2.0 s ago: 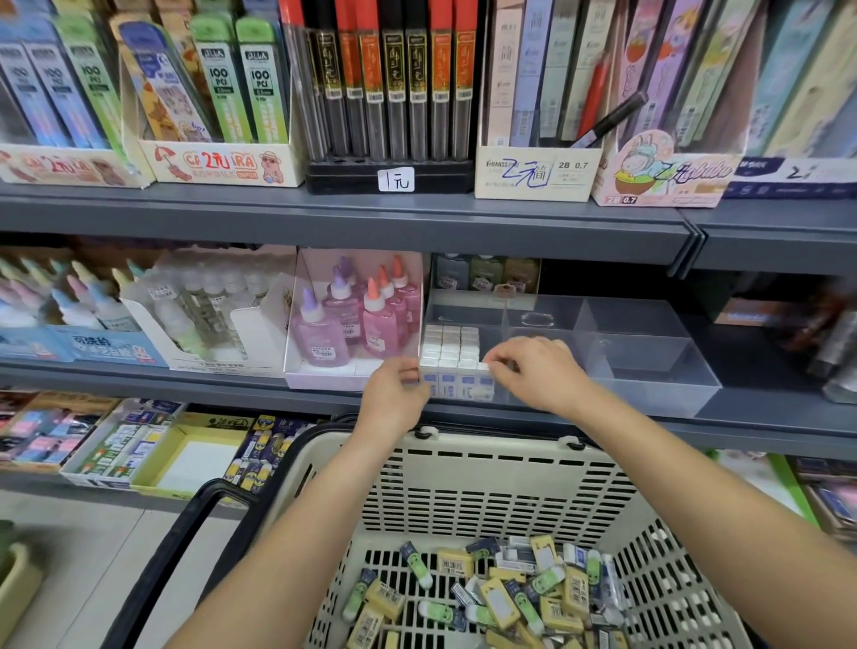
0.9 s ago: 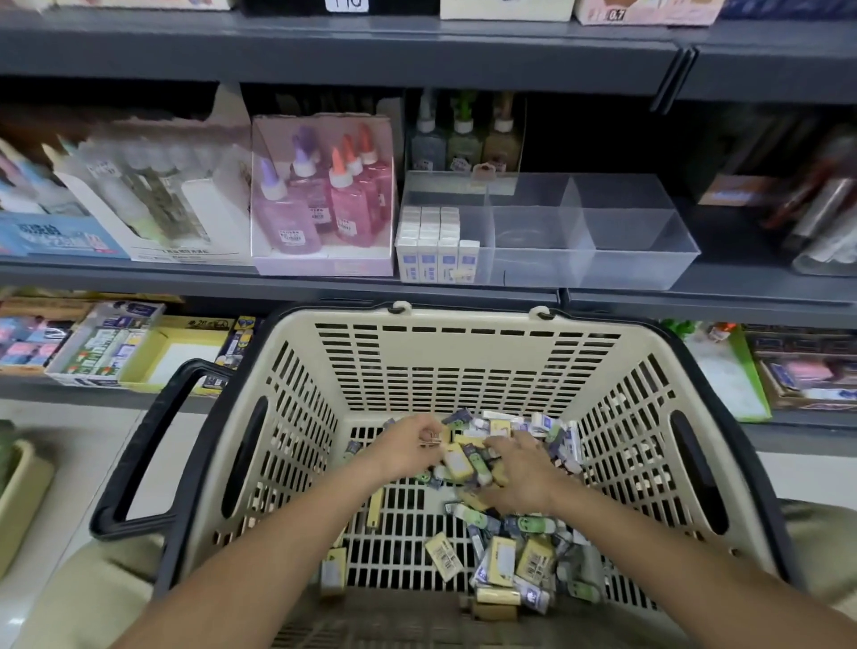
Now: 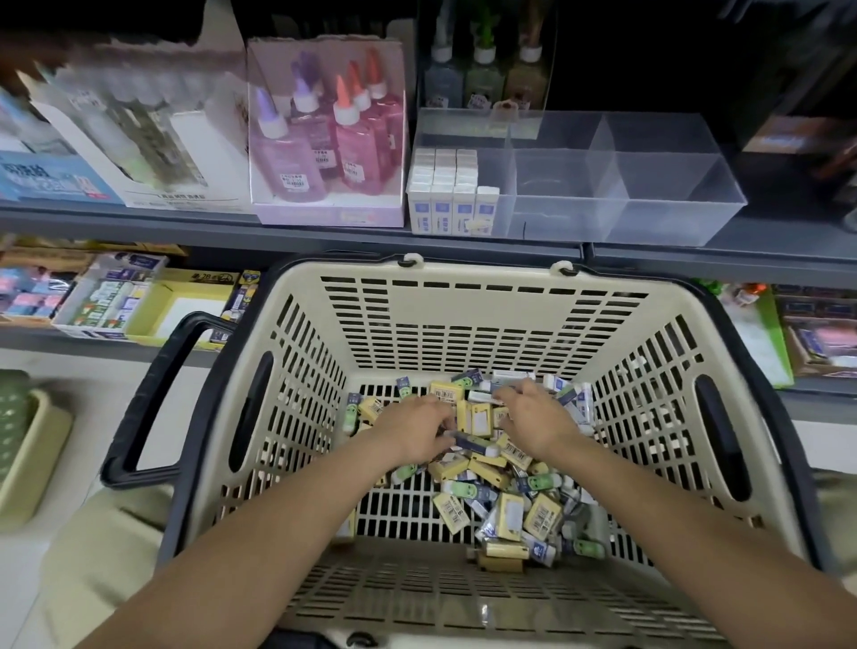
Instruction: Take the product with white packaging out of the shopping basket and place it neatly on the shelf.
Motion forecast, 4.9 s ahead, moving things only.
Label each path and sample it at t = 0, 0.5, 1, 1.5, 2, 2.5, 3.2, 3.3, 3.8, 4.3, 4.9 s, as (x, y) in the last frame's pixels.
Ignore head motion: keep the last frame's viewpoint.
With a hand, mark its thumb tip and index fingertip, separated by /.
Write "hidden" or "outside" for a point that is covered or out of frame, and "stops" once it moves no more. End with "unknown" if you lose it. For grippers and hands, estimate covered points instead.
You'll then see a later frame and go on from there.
white eraser with blue label: hidden (451, 434) (450, 426) (434, 387) (446, 393) (432, 379) (428, 373) (431, 373) (444, 375) (423, 370) (434, 380)
white eraser with blue label: hidden hidden (484, 409) (465, 404) (461, 388) (444, 394) (429, 403) (430, 404) (449, 396) (432, 386) (445, 382)
white eraser with blue label: hidden hidden hidden hidden (507, 384) (506, 385) (463, 385) (465, 392) (461, 393) (442, 385) (454, 382)
white eraser with blue label: hidden hidden hidden hidden hidden hidden hidden hidden (543, 408) (536, 405) (466, 384)
left hand: (452, 436)/(449, 430) (450, 436)/(445, 418) (457, 437)/(441, 412) (444, 379)/(453, 380) (469, 388)/(470, 384) (463, 396)/(459, 387) (446, 388)/(449, 384) (450, 388)/(455, 386) (477, 393)/(472, 382) (458, 381)/(448, 375) (470, 377)/(467, 375)
right hand: (507, 413)/(493, 386) (468, 429)/(461, 429) (510, 410)/(492, 389) (477, 383)/(475, 396) (532, 360)/(525, 369) (523, 391)/(523, 379) (481, 389)/(474, 371) (482, 394)/(474, 378) (539, 372)/(538, 377) (536, 410)/(543, 406) (527, 376)/(521, 378)

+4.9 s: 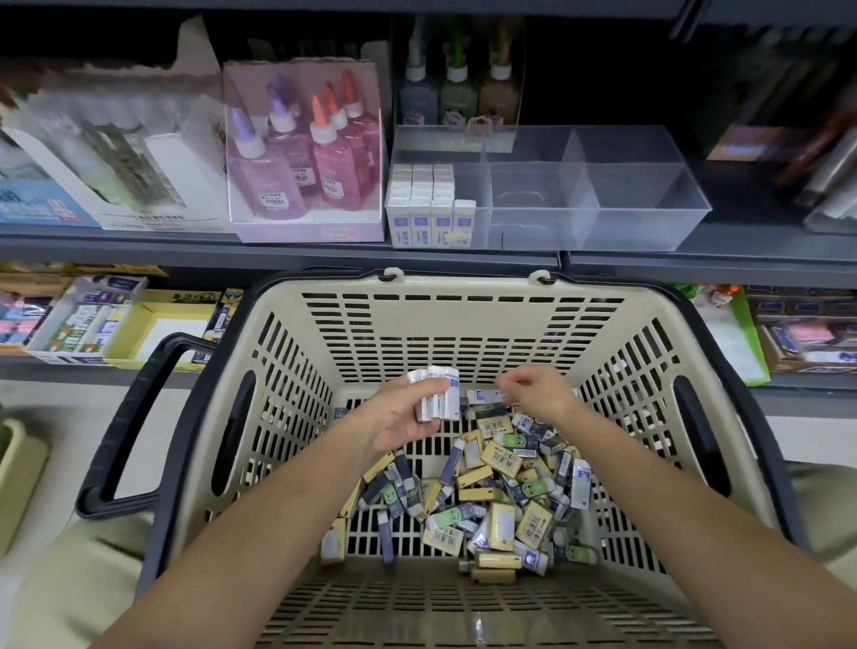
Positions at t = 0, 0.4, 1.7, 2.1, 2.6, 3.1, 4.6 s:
white eraser with blue label: (420, 392) (419, 384) (401, 291) (355, 199) (365, 207) (392, 205) (380, 205)
white eraser with blue label: (431, 393) (429, 394) (414, 299) (378, 215) (385, 224) (409, 223) (401, 219)
white eraser with blue label: (441, 393) (438, 391) (429, 299) (391, 211) (399, 220) (425, 216) (424, 214)
white eraser with blue label: (451, 395) (449, 392) (445, 297) (404, 205) (414, 217) (446, 210) (466, 192)
white eraser with blue label: hidden (544, 401) (488, 276) (481, 168) (465, 202) hidden hidden
left hand: (456, 388)/(453, 386) (452, 382)/(453, 382) (451, 293)/(447, 278) (409, 193)/(399, 188) (415, 200)/(410, 196) (441, 202)/(444, 196) (428, 198)/(423, 198)
right hand: (512, 384)/(507, 386) (549, 404)/(545, 391) (500, 259)/(495, 252) (491, 151)/(486, 149) (474, 175)/(459, 186) (453, 180)/(441, 181) (465, 171)/(453, 171)

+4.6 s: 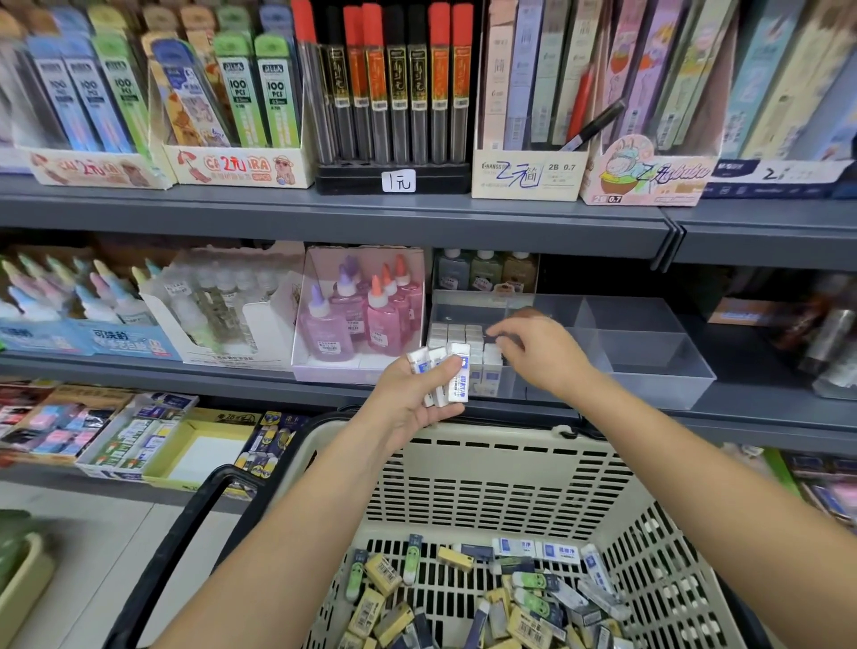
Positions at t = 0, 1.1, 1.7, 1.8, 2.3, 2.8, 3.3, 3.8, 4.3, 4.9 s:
white eraser with blue label: (420, 364) (416, 369) (449, 371) (445, 368) (439, 359) (458, 358) (502, 310) (494, 320) (494, 327) (491, 332)
white eraser with blue label: (438, 376) (437, 364) (488, 358) (501, 340) (492, 334) hidden hidden hidden hidden hidden
white eraser with blue label: (458, 373) (492, 347) hidden hidden hidden hidden hidden hidden hidden hidden
left hand: (462, 360)/(457, 359) (434, 357)/(437, 354) (461, 359)/(463, 355) (456, 353)/(461, 353) (442, 362)/(448, 350) (455, 365)/(458, 349) (434, 341)/(440, 328) (426, 361)/(426, 348) (428, 361)/(428, 350) (426, 378)/(430, 366)
right hand: (492, 336)/(482, 333) (494, 335)/(485, 340) (496, 333)/(493, 338) (514, 316)/(511, 321) (502, 325)/(497, 324) (487, 321)/(478, 332) (513, 296)/(510, 293) (507, 306)/(502, 302) (505, 322)/(496, 320) (513, 330)/(500, 319)

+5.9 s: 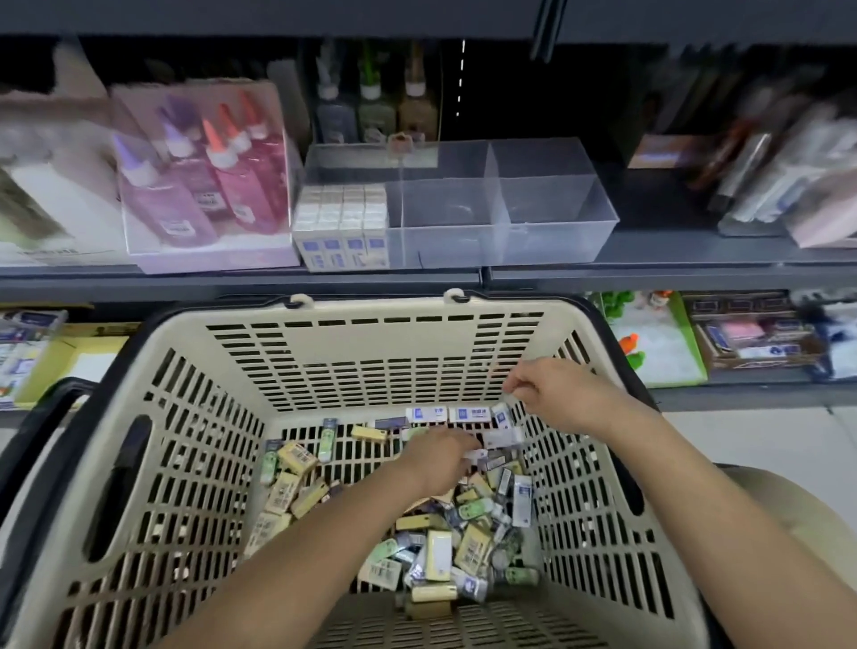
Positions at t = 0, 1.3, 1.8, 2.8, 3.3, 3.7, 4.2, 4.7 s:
white eraser with blue label: (502, 438) (356, 435) (331, 433) (351, 430) (352, 440) (348, 440) (351, 421) (341, 412)
white eraser with blue label: (469, 415) (419, 434) (400, 433) (358, 429) (362, 439) (359, 440) (360, 423) (350, 412)
white eraser with blue label: (426, 415) (426, 415) (399, 418) (384, 427) (383, 437) (381, 436) (392, 413) (385, 397)
white eraser with blue label: hidden hidden hidden (440, 478) (440, 478) (417, 470) (398, 437) (386, 428)
white eraser with blue label: hidden hidden hidden (460, 459) (454, 465) (429, 450) (409, 413) (400, 401)
left hand: (468, 459)/(477, 442) (368, 420)/(370, 418) (356, 429)/(353, 417) (375, 413)/(375, 414) (380, 424)/(375, 421) (389, 434)/(376, 426) (394, 426)/(393, 415) (387, 421)/(391, 405)
right hand: (515, 384)/(500, 388) (421, 448)/(429, 437) (408, 415)/(400, 403) (410, 425)/(407, 426) (446, 480)/(457, 454) (423, 472)/(418, 451) (401, 428)/(393, 409) (392, 411)/(387, 395)

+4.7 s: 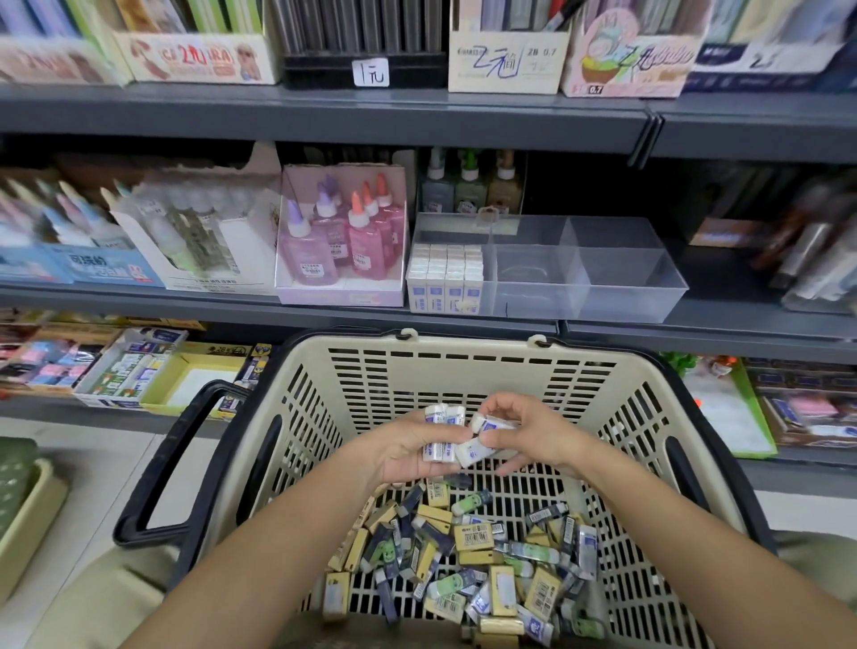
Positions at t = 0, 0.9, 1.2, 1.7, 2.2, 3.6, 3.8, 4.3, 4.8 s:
white eraser with blue label: (433, 434) (409, 399) (399, 383) (396, 311) (399, 300) (410, 284) (401, 292) (402, 297) (424, 289)
white eraser with blue label: (443, 434) (419, 398) (407, 382) (407, 313) (408, 305) (419, 296) (410, 304) (415, 309) (438, 299)
white eraser with blue label: (455, 432) (432, 395) (421, 377) (420, 310) (422, 301) (439, 287) (428, 293) (437, 300) (465, 288)
white eraser with blue label: (474, 451) (453, 393) (444, 374) (442, 306) (442, 298) (491, 250) (503, 236) (490, 267) hidden
white eraser with blue label: (493, 426) (486, 370) (473, 356) (495, 257) (493, 255) hidden hidden hidden hidden
left hand: (476, 444)/(474, 434) (455, 403)/(450, 386) (446, 381)/(439, 366) (442, 312)/(426, 294) (445, 303)/(426, 288) (459, 280)/(443, 270) (447, 283)/(438, 279) (436, 302)/(441, 288) (462, 285)/(462, 278)
right hand: (478, 438)/(475, 422) (486, 363)/(478, 340) (488, 348)/(485, 343) (512, 252)/(513, 248) (502, 240)/(502, 238) (510, 240)/(506, 227) (514, 223)/(510, 218) (488, 262)/(481, 255) (476, 279)/(464, 262)

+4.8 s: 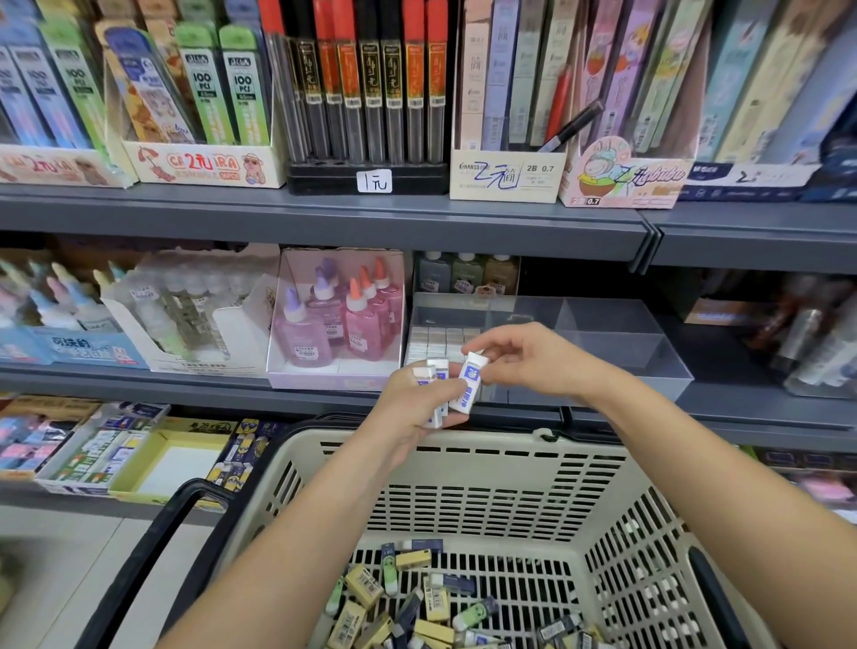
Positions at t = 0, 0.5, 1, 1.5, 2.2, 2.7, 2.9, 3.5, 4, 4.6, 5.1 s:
white eraser with blue label: (423, 381) (390, 374) (395, 378) (398, 376) (363, 384) (376, 364) (389, 353) (431, 297) (423, 323) hidden hidden
white eraser with blue label: (438, 392) (403, 386) (418, 375) (436, 365) (432, 313) (422, 327) hidden hidden hidden hidden hidden
white eraser with blue label: (467, 383) (497, 322) (493, 331) hidden hidden hidden hidden hidden hidden hidden hidden
left hand: (464, 377)/(463, 369) (427, 375)/(413, 371) (433, 368)/(429, 363) (429, 362)/(434, 358) (367, 366)/(370, 365) (375, 365)/(380, 343) (388, 352)/(394, 331) (413, 365)/(408, 349) (415, 367)/(409, 350) (461, 548)/(463, 543) (440, 648)/(436, 646)
right hand: (478, 373)/(464, 354) (505, 314)/(508, 315) (493, 329)/(496, 340) (445, 335)/(436, 339) (429, 301)/(430, 303) (428, 309)/(429, 325) (416, 302)/(409, 312) (437, 281)/(434, 285) (427, 309)/(421, 320) (479, 551)/(468, 541) outside

